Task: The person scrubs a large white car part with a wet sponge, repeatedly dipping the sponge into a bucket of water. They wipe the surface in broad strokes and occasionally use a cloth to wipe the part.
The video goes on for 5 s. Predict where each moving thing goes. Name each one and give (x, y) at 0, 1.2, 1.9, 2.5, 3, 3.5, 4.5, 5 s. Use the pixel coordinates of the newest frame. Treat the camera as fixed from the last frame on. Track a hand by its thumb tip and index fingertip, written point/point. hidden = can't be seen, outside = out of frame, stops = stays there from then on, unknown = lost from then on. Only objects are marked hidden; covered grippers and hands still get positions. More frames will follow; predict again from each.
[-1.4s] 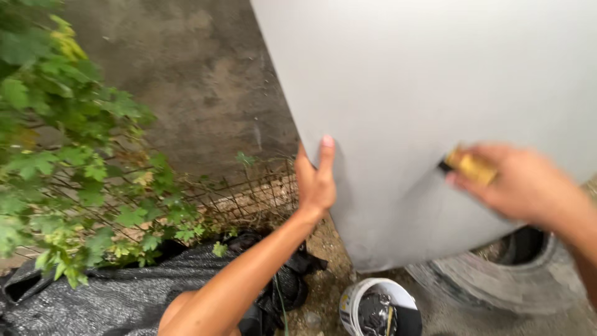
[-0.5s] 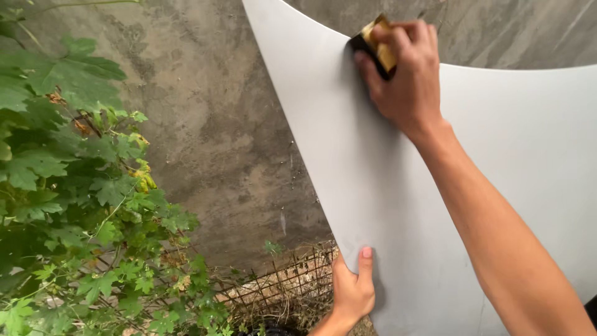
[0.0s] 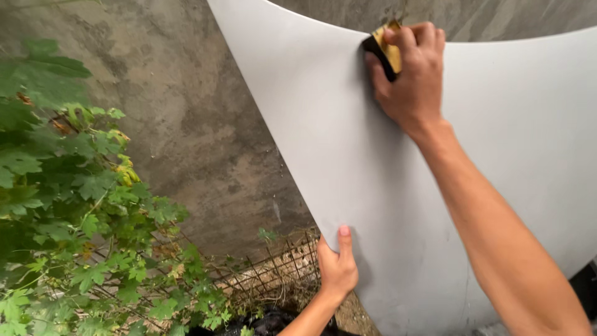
yellow sponge block with black sandpaper: (385, 50) (329, 185) (339, 242) (374, 292) (410, 117) (349, 166) (362, 175) (399, 167)
left hand: (344, 229)/(353, 231) (298, 207)/(330, 188) (300, 195)/(339, 195) (296, 203)/(339, 197) (302, 207)/(329, 193) (304, 205)/(341, 202) (306, 202)/(343, 196) (311, 200)/(348, 201)
right hand: (366, 60)/(380, 38) (316, 201)/(321, 176) (327, 257)/(327, 237) (361, 303)/(361, 283) (395, 128)/(405, 105) (338, 187)/(336, 165) (352, 182)/(357, 161) (371, 188)/(382, 174)

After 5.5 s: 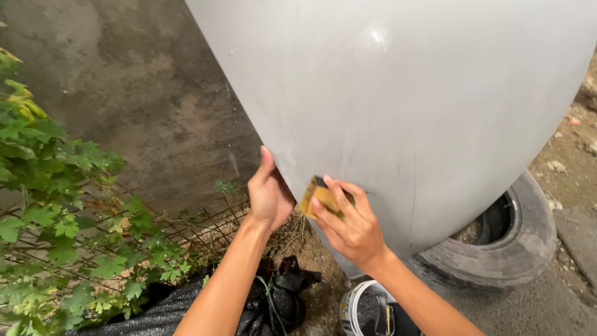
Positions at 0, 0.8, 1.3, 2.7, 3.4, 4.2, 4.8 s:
yellow sponge block with black sandpaper: (320, 199) (330, 194) (390, 60) (393, 96) (403, 145) (378, 194) (427, 134)
left hand: (262, 146)/(299, 139) (258, 158)/(290, 139) (258, 157)/(281, 141) (255, 161)/(259, 147) (253, 160)/(249, 147) (247, 167)/(264, 142) (252, 168)/(258, 143)
right hand: (316, 211)/(311, 191) (333, 203)/(325, 190) (389, 75)/(393, 60) (378, 116)/(390, 106) (389, 160)/(402, 151) (363, 197)/(383, 192) (407, 128)/(422, 129)

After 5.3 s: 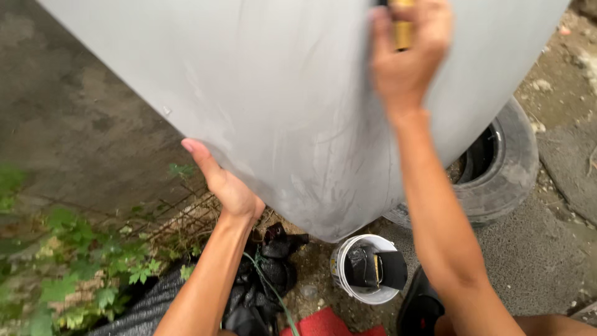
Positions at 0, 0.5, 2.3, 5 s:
yellow sponge block with black sandpaper: (398, 21) (289, 140) outside hidden
left hand: (181, 148)/(214, 111) (188, 145)/(241, 105) (231, 128)/(279, 103) (227, 128)/(278, 102)
right hand: (367, 19)/(386, 33) (283, 124)/(287, 109) outside outside

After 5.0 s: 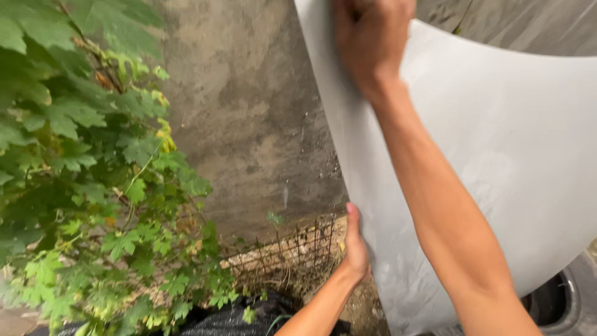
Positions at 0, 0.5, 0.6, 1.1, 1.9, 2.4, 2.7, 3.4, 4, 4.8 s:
yellow sponge block with black sandpaper: hidden (489, 54) (398, 26) (528, 79) (389, 197) outside outside (528, 190) (454, 146) (374, 149)
left hand: (347, 204)/(382, 195) (342, 209)/(375, 197) (341, 211)/(352, 197) (332, 211)/(339, 197) (328, 209)/(345, 189) (328, 213)/(332, 184) (330, 209)/(334, 188) (331, 208)/(333, 191) (329, 208)/(344, 187) (331, 206)/(360, 190)
right hand: (334, 5)/(342, 6) (478, 42)/(472, 42) (383, 32)/(389, 15) (514, 77)/(519, 70) (384, 214)/(392, 196) outside outside (517, 180)/(513, 172) (446, 150)/(462, 130) (360, 167)/(370, 146)

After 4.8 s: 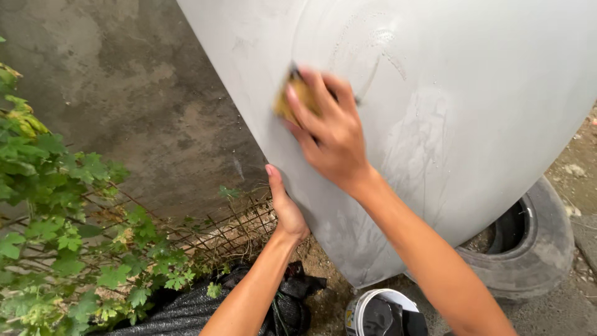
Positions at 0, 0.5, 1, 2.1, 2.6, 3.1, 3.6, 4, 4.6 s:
yellow sponge block with black sandpaper: (298, 98) (274, 74) (313, 103) (287, 99) (271, 95) (254, 91) (330, 240) (313, 141) (461, 133)
left hand: (267, 168)/(305, 148) (276, 166)/(313, 148) (279, 164)/(322, 147) (282, 165)/(319, 147) (280, 160)/(329, 155) (254, 160)/(306, 152) (232, 165)/(288, 149) (248, 160)/(300, 155) (253, 173)/(273, 145)
right hand: (289, 120)/(289, 94) (268, 94)/(266, 75) (313, 126)/(309, 107) (275, 108)/(279, 93) unknown

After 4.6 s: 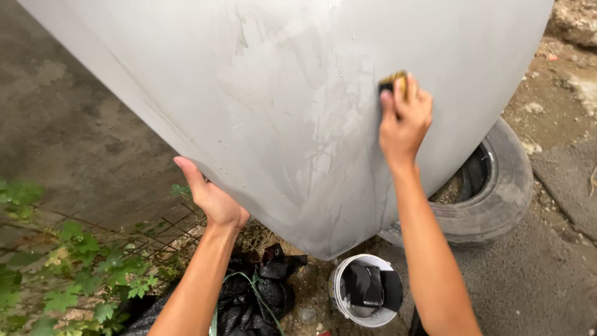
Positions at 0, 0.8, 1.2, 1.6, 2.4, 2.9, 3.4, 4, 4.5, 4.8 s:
yellow sponge block with black sandpaper: (395, 87) (369, 60) (288, 116) (281, 177) (249, 177) (208, 57) outside outside (323, 24) outside
left hand: (177, 164)/(207, 132) (177, 167)/(199, 136) (180, 170)/(204, 140) (184, 163)/(221, 131) (196, 162)/(252, 143) (203, 160)/(248, 134) (210, 155)/(259, 136) (207, 148)/(257, 124) (210, 151)/(247, 135) (199, 155)/(225, 138)
right hand: (381, 103)/(390, 87) (353, 81)/(366, 63) (281, 123)/(277, 109) (271, 165)/(269, 152) (245, 189)/(233, 174) (208, 81)/(196, 54) outside outside (308, 28)/(309, 10) outside

